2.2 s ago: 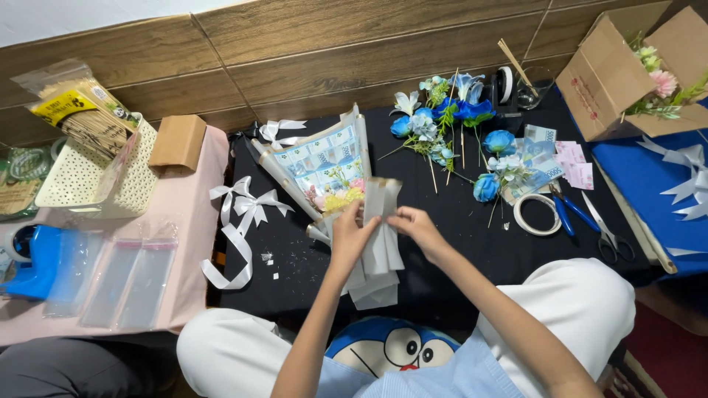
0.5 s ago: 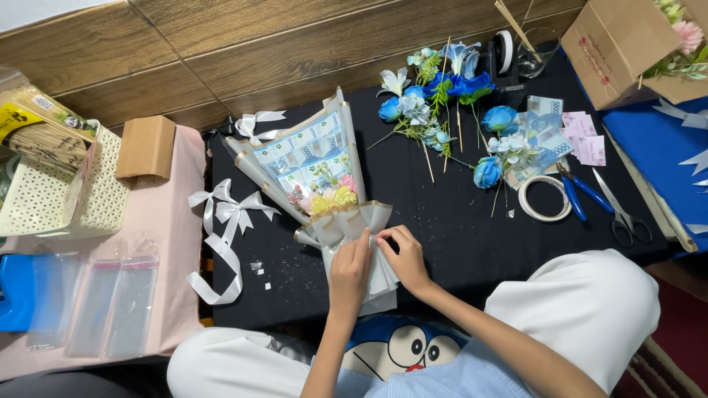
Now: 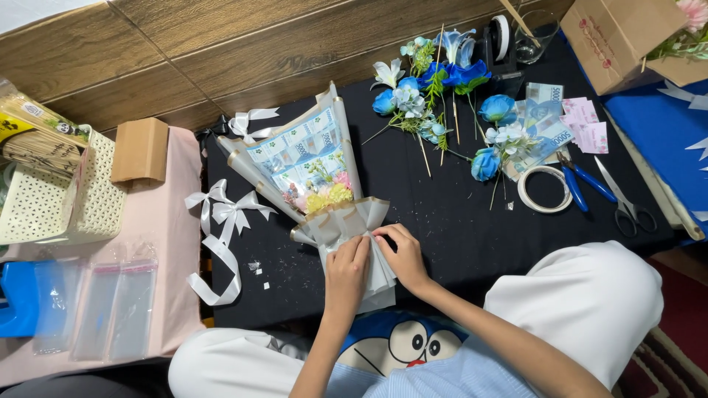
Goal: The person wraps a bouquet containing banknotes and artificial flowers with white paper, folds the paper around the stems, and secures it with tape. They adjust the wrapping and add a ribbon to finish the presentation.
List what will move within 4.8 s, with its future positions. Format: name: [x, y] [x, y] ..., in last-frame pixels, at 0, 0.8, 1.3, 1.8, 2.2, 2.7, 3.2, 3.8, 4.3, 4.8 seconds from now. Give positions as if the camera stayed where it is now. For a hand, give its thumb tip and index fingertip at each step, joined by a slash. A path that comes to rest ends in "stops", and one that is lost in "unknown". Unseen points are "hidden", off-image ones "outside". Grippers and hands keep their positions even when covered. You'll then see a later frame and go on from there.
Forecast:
pleated white paper with gold edge: [353, 237] [351, 238] [348, 240] [332, 247] stops
left hand: [366, 252]/[370, 239] [363, 252]/[372, 236] [361, 251]/[368, 239] [356, 264]/[357, 247] [360, 270]/[358, 246] stops
right hand: [378, 236]/[373, 235] [382, 237]/[372, 233] [381, 243]/[374, 237] [367, 257]/[363, 246] [367, 255]/[362, 237] [366, 236]/[364, 228] [364, 218]/[361, 220] [353, 216]/[352, 218] [359, 202]/[355, 209] [360, 225]/[359, 205]

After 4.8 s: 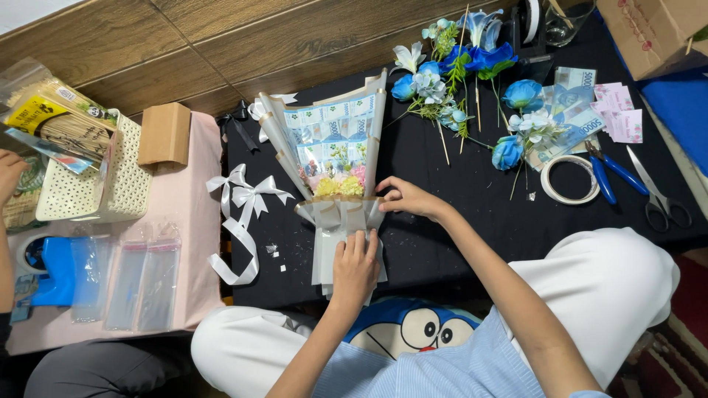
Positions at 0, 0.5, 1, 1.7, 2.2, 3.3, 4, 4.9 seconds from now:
right hand: [375, 210]/[375, 190] [375, 202]/[374, 199] [375, 202]/[374, 197] [376, 200]/[375, 195] [427, 154]/[421, 153] [544, 50]/[544, 52] [545, 65]/[546, 68] [549, 67]/[551, 72]

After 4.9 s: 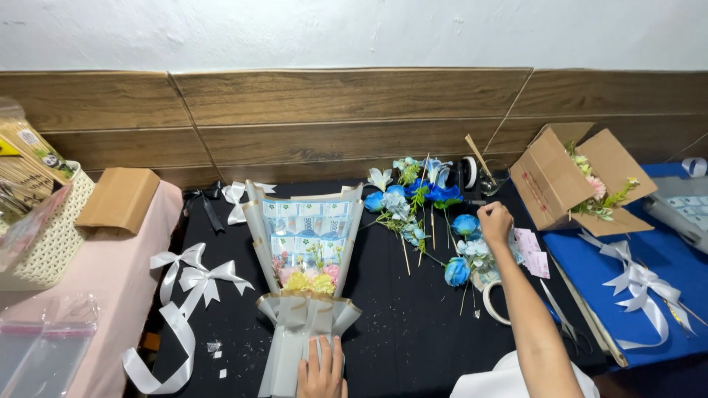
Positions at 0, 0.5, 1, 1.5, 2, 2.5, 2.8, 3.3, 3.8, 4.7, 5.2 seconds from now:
strip of clear tape: [478, 203] [489, 203] [489, 194] [305, 324] [297, 324] [294, 322] [294, 321] [292, 324] [298, 319] [302, 330] [301, 328]
left hand: [334, 367]/[336, 338] [334, 342]/[335, 334] [340, 370]/[341, 331] [336, 373]/[336, 337] [339, 379]/[334, 365] [339, 376]/[335, 350] [340, 378]/[334, 349] [337, 375]/[333, 350] stops
right hand: [483, 208]/[483, 212] [486, 212]/[488, 216] [492, 195]/[490, 192] [325, 336]/[293, 314] [314, 336]/[286, 310] [310, 334]/[282, 306] [311, 333]/[280, 305] [311, 325]/[272, 305] [319, 316]/[279, 288] [321, 331]/[307, 333] [324, 332]/[308, 332]

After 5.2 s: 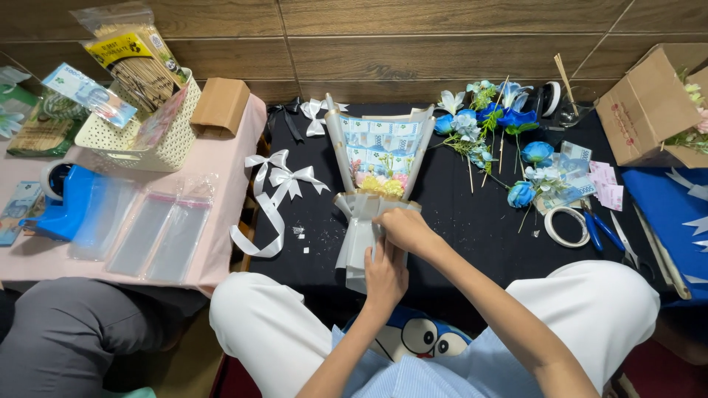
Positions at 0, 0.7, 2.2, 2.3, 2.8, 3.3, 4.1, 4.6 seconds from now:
banknote and flower bouquet in white wrapping: [381, 178] [381, 178] [381, 178] [384, 177] [385, 178] [392, 179] [409, 179] [410, 172]
pleated white paper with gold edge: [371, 226] [377, 227] [380, 228] [380, 227] [385, 224] [395, 221] [405, 228] [401, 233]
left hand: [400, 265]/[401, 242] [405, 264]/[405, 236] [379, 240]/[381, 226] [354, 238]/[346, 223] [366, 242]/[361, 235] [376, 246]/[377, 235] [386, 248]/[392, 237] [396, 230]/[362, 201]
right hand: [394, 228]/[379, 227] [431, 219]/[425, 210] [404, 236]/[406, 229] [405, 236]/[406, 230] [409, 230]/[409, 228] [418, 227]/[409, 224] [427, 223]/[424, 208] [416, 234]/[417, 208]

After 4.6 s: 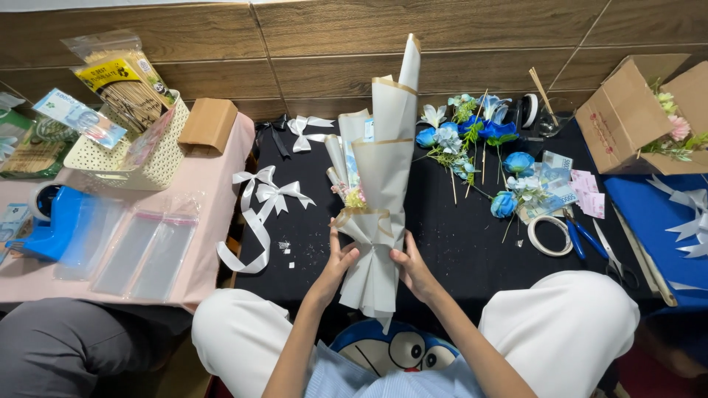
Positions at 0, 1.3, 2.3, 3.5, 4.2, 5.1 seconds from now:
banknote and flower bouquet in white wrapping: [378, 186] [358, 192] [359, 194] [357, 199] stops
pleated white paper with gold edge: [372, 245] [358, 253] [358, 255] [357, 259] stops
left hand: [363, 243]/[335, 215] [380, 250]/[353, 233] [382, 250]/[353, 232] [379, 252]/[351, 243] [373, 249]/[353, 237] [377, 253]/[354, 246]
right hand: [383, 246]/[390, 220] [367, 256]/[381, 231] [366, 262]/[381, 235] [362, 268]/[376, 242] stops

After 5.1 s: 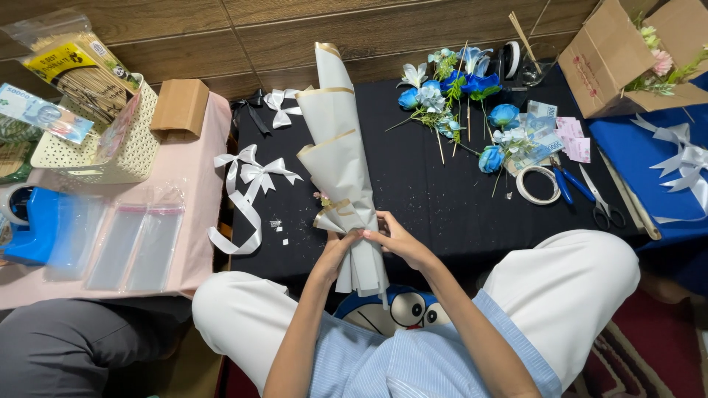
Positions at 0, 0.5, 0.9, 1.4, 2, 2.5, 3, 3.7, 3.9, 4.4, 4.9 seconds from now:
banknote and flower bouquet in white wrapping: [342, 172] [342, 173] [345, 171] [372, 141] [377, 140] [375, 137] [377, 136] [378, 136] [377, 136] [365, 138] [337, 166]
pleated white paper with gold edge: [351, 232] [351, 232] [353, 229] [378, 192] [384, 188] [383, 187] [384, 185] [384, 184] [382, 183] [374, 191] [346, 226]
strip of clear tape: hidden hidden hidden hidden hidden hidden hidden [518, 91] [518, 92] [519, 118] [384, 207]
left hand: [371, 221]/[347, 217] [373, 222]/[349, 218] [381, 218]/[353, 212] [398, 179]/[369, 176] [394, 181]/[375, 172] [395, 180]/[375, 171] [396, 179]/[375, 169] [396, 178]/[376, 170] [395, 177]/[376, 169] [388, 186]/[367, 177] [374, 218]/[345, 205]
right hand: [358, 232]/[366, 213] [359, 228]/[366, 213] [363, 226]/[369, 210] [476, 160]/[473, 149] [529, 86]/[523, 84] [519, 84]/[519, 85] [519, 94]/[516, 95] [520, 94]/[516, 104] [521, 100]/[518, 103] [523, 117]/[517, 117] [399, 228]/[376, 187]

